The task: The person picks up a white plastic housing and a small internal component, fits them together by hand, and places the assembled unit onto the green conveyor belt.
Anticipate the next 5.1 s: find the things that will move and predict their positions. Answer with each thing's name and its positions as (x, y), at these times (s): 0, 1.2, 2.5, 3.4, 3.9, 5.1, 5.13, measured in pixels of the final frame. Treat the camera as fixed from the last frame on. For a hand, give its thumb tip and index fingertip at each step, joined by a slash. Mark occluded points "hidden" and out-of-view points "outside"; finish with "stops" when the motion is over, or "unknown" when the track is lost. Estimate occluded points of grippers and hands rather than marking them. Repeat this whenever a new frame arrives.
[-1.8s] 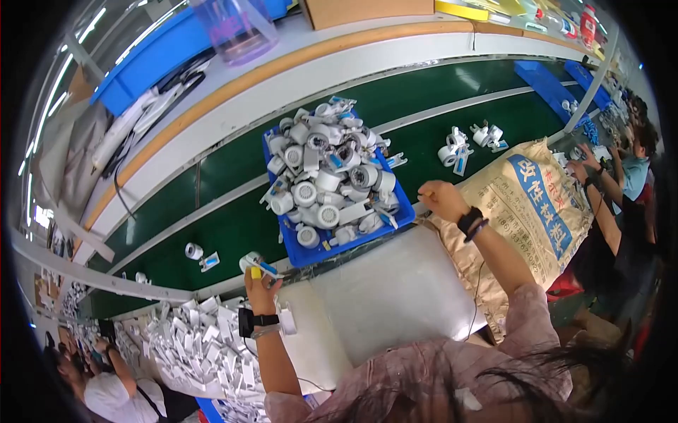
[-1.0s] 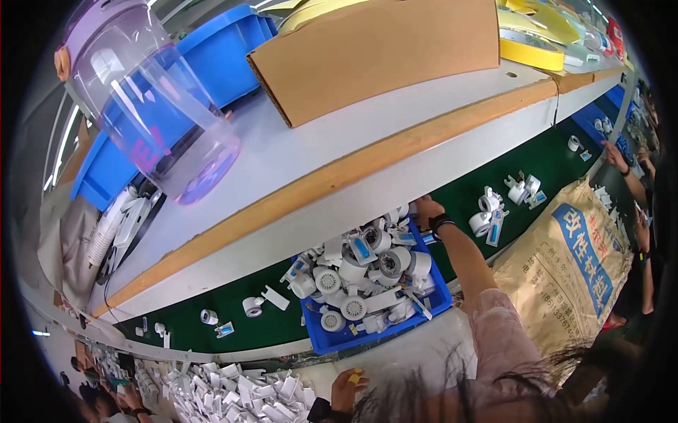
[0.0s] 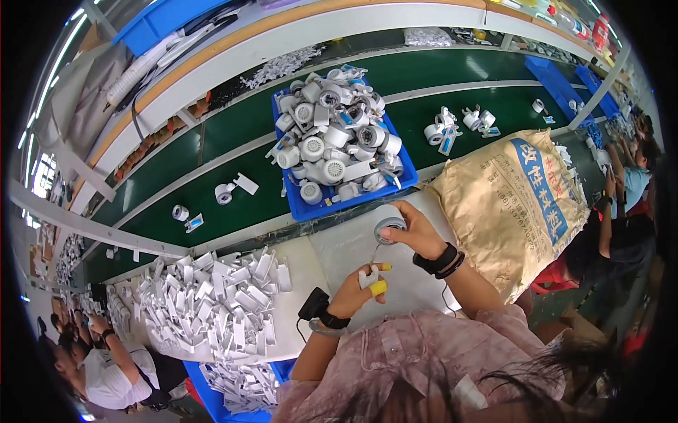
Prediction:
white fan housing with wired handle: (387, 225) (393, 302) (377, 279) (374, 279) (370, 275) (214, 185) (214, 185)
white fan housing with wired handle: (435, 134) (435, 134) (435, 134) (435, 134) (435, 134) (419, 180) (419, 187)
left hand: (384, 284)/(383, 268) (375, 286)/(375, 269) (376, 288)/(385, 271) (380, 288)/(381, 267) (372, 285)/(378, 275) (381, 263)/(374, 239) (387, 261)/(380, 237)
right hand: (384, 231)/(381, 209) (403, 294)/(400, 301) (394, 283)/(393, 279) (393, 285)/(392, 278) (387, 283)/(385, 276) (432, 181)/(429, 183) (431, 188)/(425, 191)

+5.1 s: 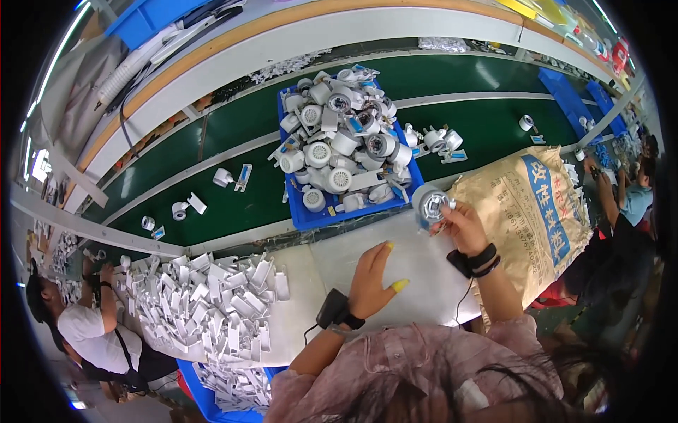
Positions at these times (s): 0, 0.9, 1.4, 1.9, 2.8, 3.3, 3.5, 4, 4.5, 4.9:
white fan housing with wired handle: (431, 205) (387, 320) (398, 314) (389, 303) (393, 302) (394, 301) (394, 302) (387, 292) (261, 223) (202, 200)
white fan housing with wired handle: (452, 142) (452, 142) (452, 142) (452, 142) (452, 142) (452, 142) (452, 142) (452, 142) (452, 142) (432, 127)
left hand: (391, 278)/(386, 253) (396, 307)/(391, 295) (391, 308)/(389, 277) (381, 292)/(386, 275) (388, 308)/(397, 290) (394, 310)/(396, 289) (393, 307)/(395, 288) (379, 297)/(383, 282) (272, 256)/(265, 245) (326, 274)/(332, 266)
right hand: (443, 206)/(437, 209) (408, 301)/(398, 302) (405, 312)/(405, 304) (404, 294)/(404, 290) (404, 303)/(403, 300) (404, 301)/(403, 298) (403, 302)/(402, 299) (397, 297)/(396, 290) (448, 169)/(445, 163) (444, 156)/(443, 152)

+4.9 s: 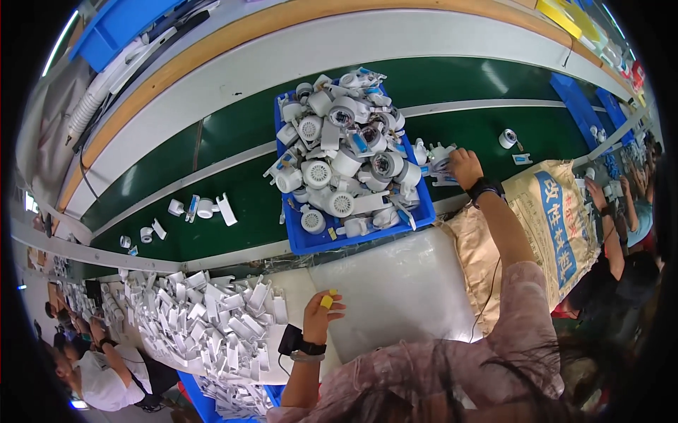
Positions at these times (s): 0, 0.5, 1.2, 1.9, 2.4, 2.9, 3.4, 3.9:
white fan housing with wired handle: (447, 159) (445, 245) (401, 366) (385, 377) (384, 379) (382, 385) (380, 384) (337, 337)
left hand: (325, 300)/(331, 291) (379, 314)/(371, 286) (384, 334)/(391, 316) (386, 344)/(390, 321) (387, 346)/(393, 323) (392, 347)/(391, 323) (388, 343)/(390, 324) (307, 300)/(317, 290)
right hand: (452, 170)/(451, 167) (441, 252)/(448, 240) (411, 337)/(410, 328) (401, 340)/(401, 339) (402, 341)/(402, 340) (400, 339)/(399, 337) (399, 341)/(398, 339) (409, 292)/(408, 282)

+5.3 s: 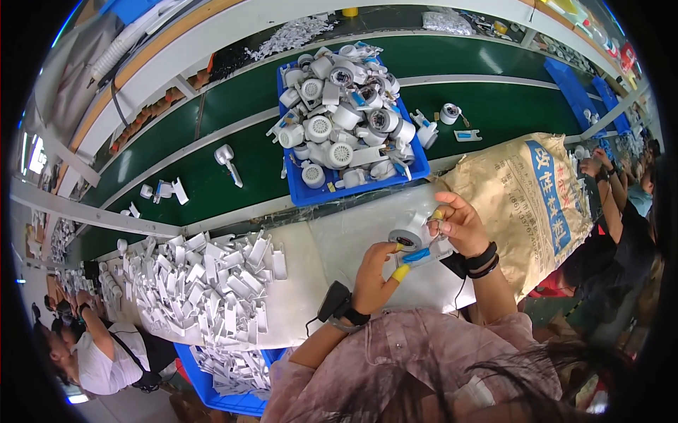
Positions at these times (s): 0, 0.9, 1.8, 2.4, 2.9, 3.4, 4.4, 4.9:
white fan housing with wired handle: (412, 241) (407, 272) (392, 300) (388, 300) (394, 284) (434, 131) (444, 52) (444, 52)
left hand: (397, 269)/(394, 244) (388, 291)/(387, 274) (378, 297)/(378, 285) (376, 299)/(375, 286) (378, 299)/(382, 284) (372, 289)/(373, 277) (378, 284)/(377, 275) (376, 284)/(376, 275)
right hand: (444, 226)/(436, 194) (416, 268)/(407, 251) (385, 290)/(379, 284) (382, 292)/(377, 288) (401, 279)/(394, 275) (450, 112)/(443, 107) (429, 150)/(423, 130) (434, 146)/(446, 129)

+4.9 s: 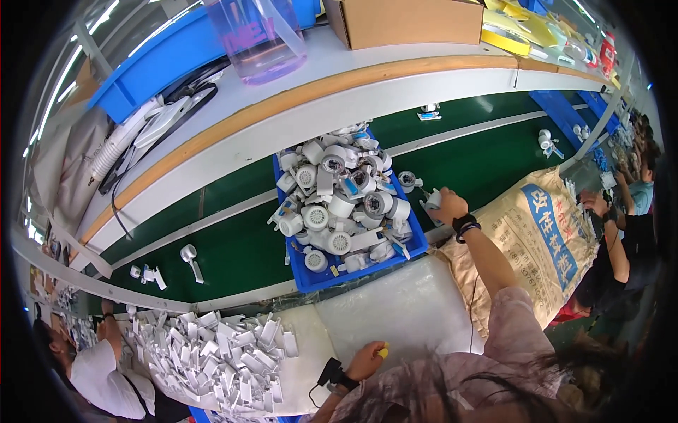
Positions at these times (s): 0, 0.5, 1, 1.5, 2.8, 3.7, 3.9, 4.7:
white fan housing with wired handle: (433, 203) (411, 318) (416, 354) (414, 365) (380, 354) (376, 356) stops
left hand: (385, 353)/(384, 344) (391, 342)/(379, 320) (383, 366)/(382, 344) (386, 372)/(383, 350) (383, 365)/(389, 347) (378, 366)/(384, 349) stops
right hand: (429, 215)/(440, 195) (415, 321)/(408, 305) (430, 334)/(406, 340) (407, 368)/(402, 371) (403, 362)/(403, 357) (397, 367)/(398, 364) stops

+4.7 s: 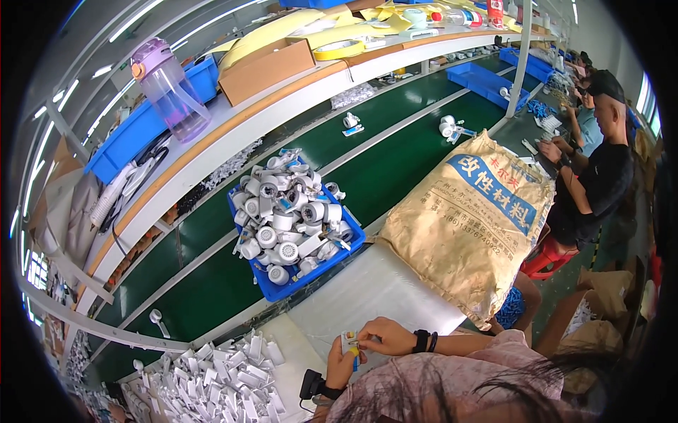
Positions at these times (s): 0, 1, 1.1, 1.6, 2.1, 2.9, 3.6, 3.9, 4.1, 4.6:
white fan housing with wired handle: (351, 344) (354, 337) (356, 336) (358, 337) (360, 333) (356, 338) (358, 335) stops
left hand: (353, 350)/(352, 335) (356, 345)/(355, 330) (357, 345)/(355, 330) (361, 349)/(358, 332) (362, 347)/(361, 330) (355, 343)/(358, 333) (362, 345)/(355, 330) (363, 344)/(361, 332) stops

